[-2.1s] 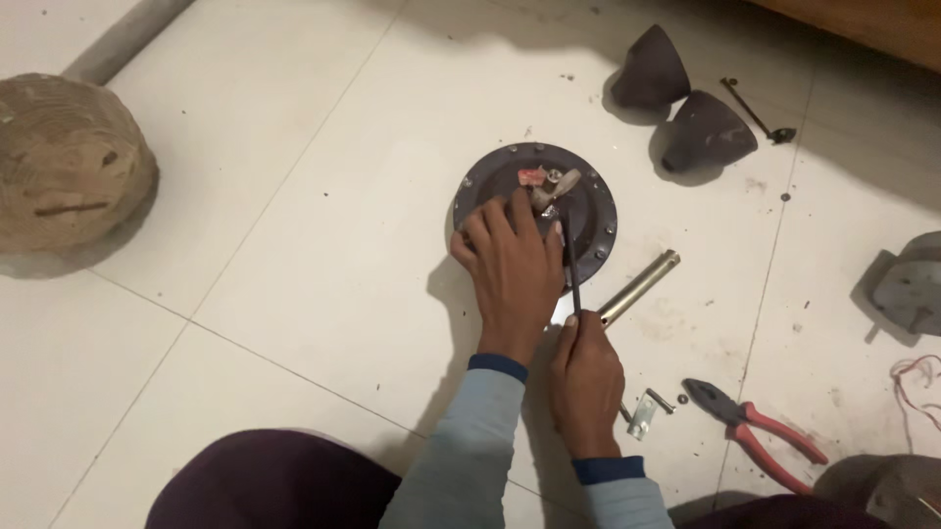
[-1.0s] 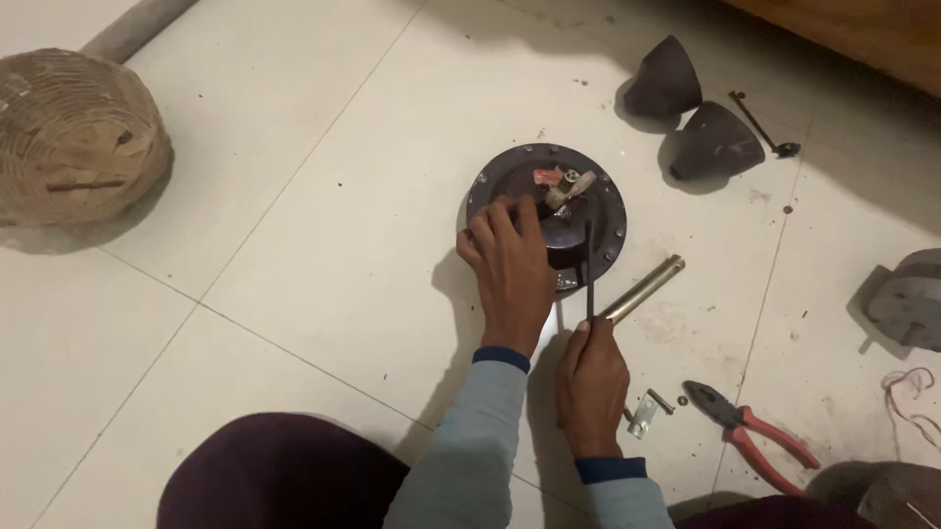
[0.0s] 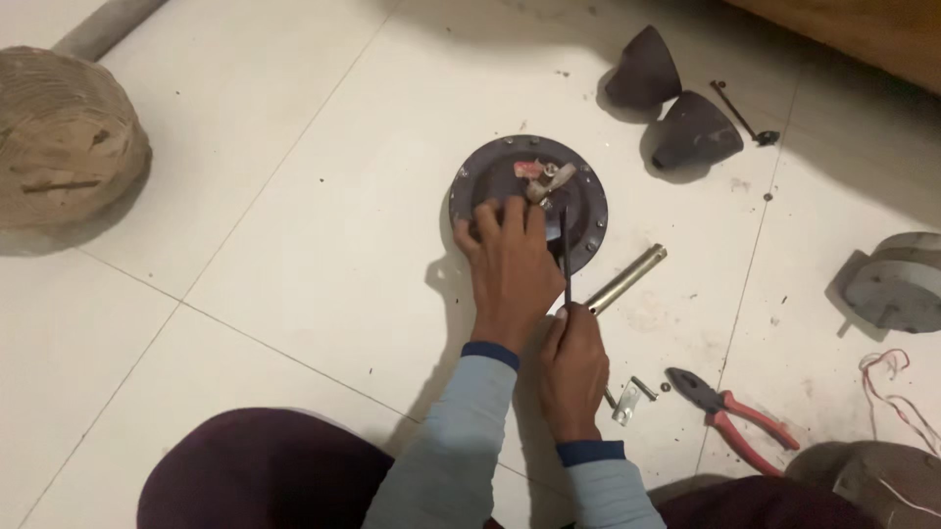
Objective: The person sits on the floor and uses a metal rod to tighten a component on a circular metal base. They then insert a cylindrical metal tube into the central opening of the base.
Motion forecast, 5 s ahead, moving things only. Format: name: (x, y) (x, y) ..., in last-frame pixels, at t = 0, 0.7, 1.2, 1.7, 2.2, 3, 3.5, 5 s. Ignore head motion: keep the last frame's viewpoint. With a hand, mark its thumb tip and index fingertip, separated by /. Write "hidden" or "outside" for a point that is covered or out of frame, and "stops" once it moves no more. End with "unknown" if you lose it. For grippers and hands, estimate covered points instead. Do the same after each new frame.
dark metal rod with loop handle: (568, 297) (573, 296) (572, 289) (575, 290) (568, 294) (580, 297) (578, 281) (576, 277)
left hand: (534, 251)/(534, 213) (532, 264)/(524, 205) (536, 260)/(514, 218) (531, 254)/(495, 211) (546, 257)/(511, 206) (554, 238)/(512, 207) (554, 209)/(526, 172) (527, 200)/(530, 167)
right hand: (565, 313)/(564, 313) (563, 312)/(566, 312) (560, 311)/(563, 308) (565, 311)/(566, 307) (560, 314)/(558, 318) (573, 309)/(568, 314) (571, 291)/(566, 297) (579, 290)/(564, 290)

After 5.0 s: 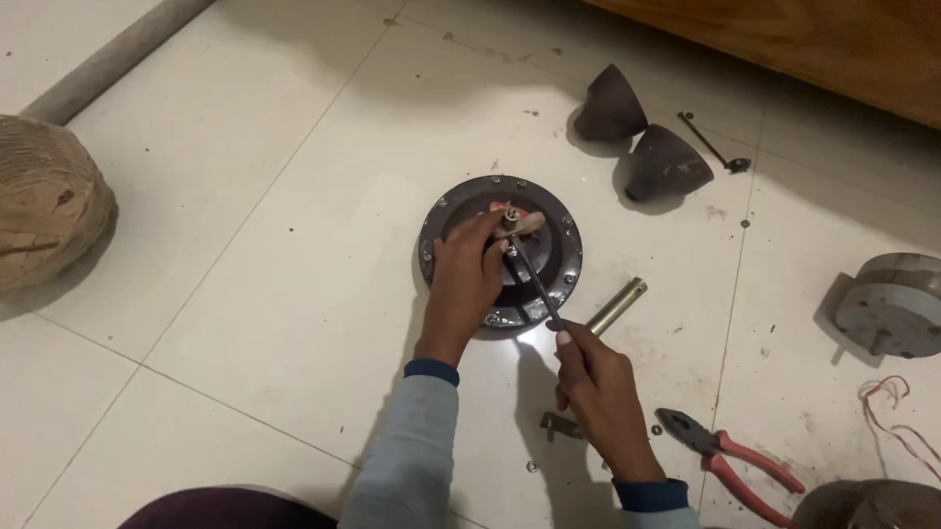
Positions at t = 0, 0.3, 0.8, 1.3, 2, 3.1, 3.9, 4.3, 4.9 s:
dark metal rod with loop handle: (557, 320) (558, 320) (558, 320) (557, 323) (561, 314) (573, 289) (574, 299) (576, 290) (566, 259)
right hand: (562, 335)/(547, 334) (563, 333)/(550, 333) (564, 332)/(545, 333) (562, 335)/(541, 341) (567, 326)/(571, 334) (578, 322)/(574, 320) (575, 328)/(564, 325) (577, 312)/(580, 313) (580, 285)/(601, 323)

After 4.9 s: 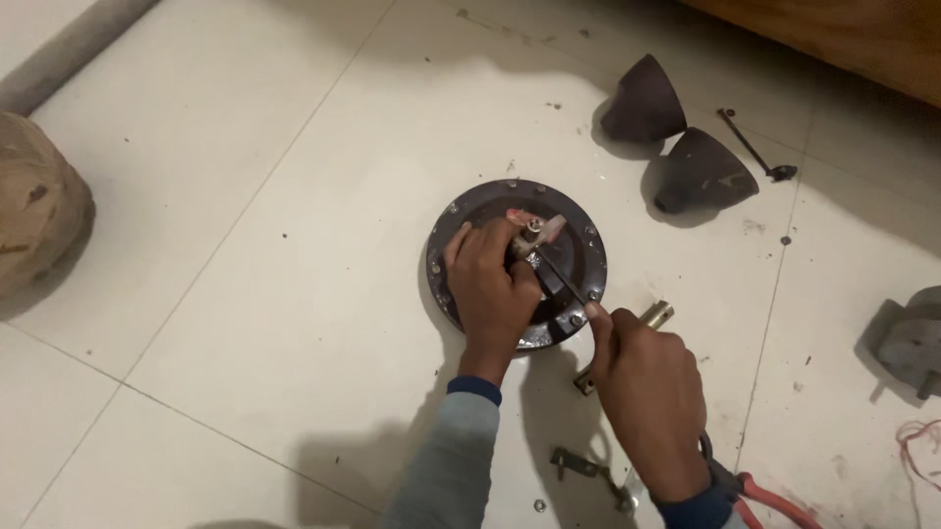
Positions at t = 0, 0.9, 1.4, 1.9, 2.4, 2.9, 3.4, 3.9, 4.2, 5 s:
dark metal rod with loop handle: (587, 304) (583, 363) (585, 367) (590, 374) (662, 367) (631, 372) stops
brass-colored metal tube: (640, 329) (640, 329) (640, 329) (640, 329) (640, 329) (632, 345) (633, 347) (630, 345) (639, 314) (634, 324)
left hand: (511, 262)/(522, 231) (514, 264)/(521, 243) (510, 264)/(519, 242) (516, 261)/(524, 239) (532, 268)/(535, 224) (538, 268)/(534, 229) (539, 259)/(531, 217) (535, 247)/(526, 209) (537, 249)/(529, 206) (532, 257)/(527, 216)
right hand: (594, 308)/(615, 348) (595, 350)/(579, 356) (589, 354)/(574, 359) (606, 353)/(590, 362) (678, 338)/(689, 332) (594, 346)/(615, 328) (602, 357)/(620, 343) (632, 353)/(653, 328) (651, 337)/(646, 304) (644, 340)/(621, 304)

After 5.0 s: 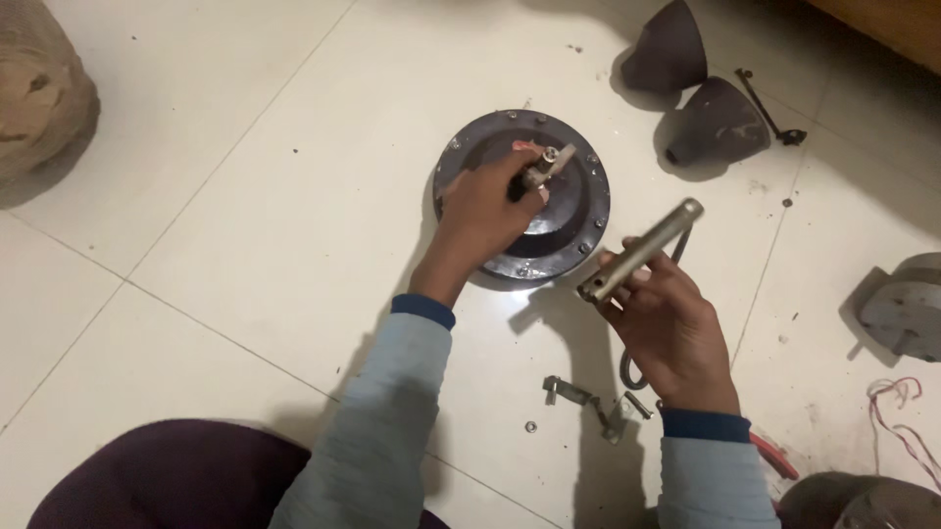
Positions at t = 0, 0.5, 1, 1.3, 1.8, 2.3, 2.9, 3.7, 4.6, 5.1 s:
brass-colored metal tube: (643, 251) (659, 244) (700, 201) (718, 141) (639, 96) (588, 108) (596, 87) (576, 88) (620, 74) (586, 85)
left hand: (543, 196)/(540, 157) (553, 192)/(532, 161) (546, 185)/(540, 167) (533, 196)/(539, 170) (516, 202)/(545, 160) (533, 190)/(543, 164) (541, 177)/(534, 153) (549, 191)/(531, 170) stops
right hand: (645, 278)/(625, 247) (636, 265)/(640, 236) (665, 221)/(693, 188) (676, 170)/(712, 133) (620, 137)/(637, 82) (578, 129)/(583, 100) (593, 110)/(596, 108) (585, 107)/(592, 110) (619, 92)/(632, 91) (588, 104)/(596, 104)

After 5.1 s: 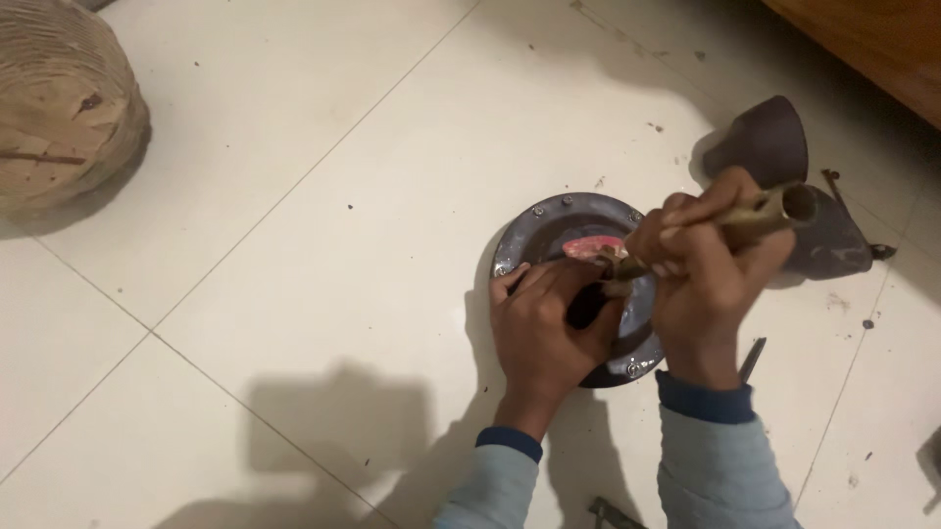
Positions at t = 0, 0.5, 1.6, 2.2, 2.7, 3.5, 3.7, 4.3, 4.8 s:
brass-colored metal tube: (712, 232) (736, 243) (729, 231) (738, 236) (736, 227) (737, 245) (723, 234) (740, 247) (752, 247)
right hand: (690, 229)/(703, 234) (686, 228)/(711, 228) (702, 221)/(724, 216) (722, 222)/(733, 228) (709, 213)/(730, 216) (707, 224)/(723, 227) (702, 215)/(718, 232) (699, 228)/(723, 226) (721, 226)/(743, 229)

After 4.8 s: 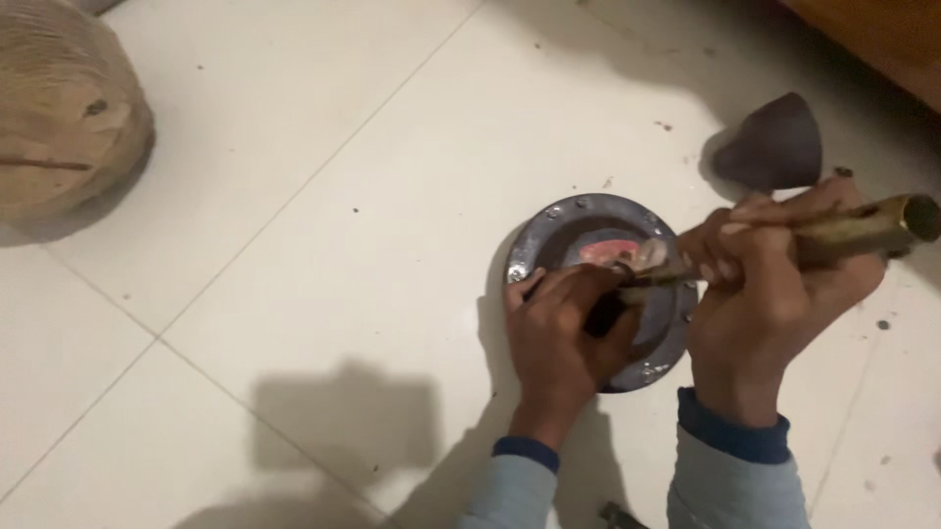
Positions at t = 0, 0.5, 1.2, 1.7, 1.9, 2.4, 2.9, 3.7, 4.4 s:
brass-colored metal tube: (779, 247) (767, 239) (744, 235) (746, 231) (750, 225) (721, 244) (730, 212) (752, 225) (739, 234)
left hand: (636, 307)/(620, 277) (637, 307)/(619, 277) (635, 302)/(618, 273) (639, 302)/(620, 272) (642, 297)/(623, 268) (647, 290)/(627, 244) (646, 290)/(633, 256) (643, 291)/(651, 257) (625, 279)/(645, 259)
right hand: (746, 225)/(770, 229) (734, 220)/(753, 227) (718, 228)/(735, 230) (711, 217)/(727, 203) (705, 206)/(712, 188) (669, 269)/(653, 242) (673, 257)/(685, 226) (688, 250)/(700, 239) (684, 257)/(696, 250)

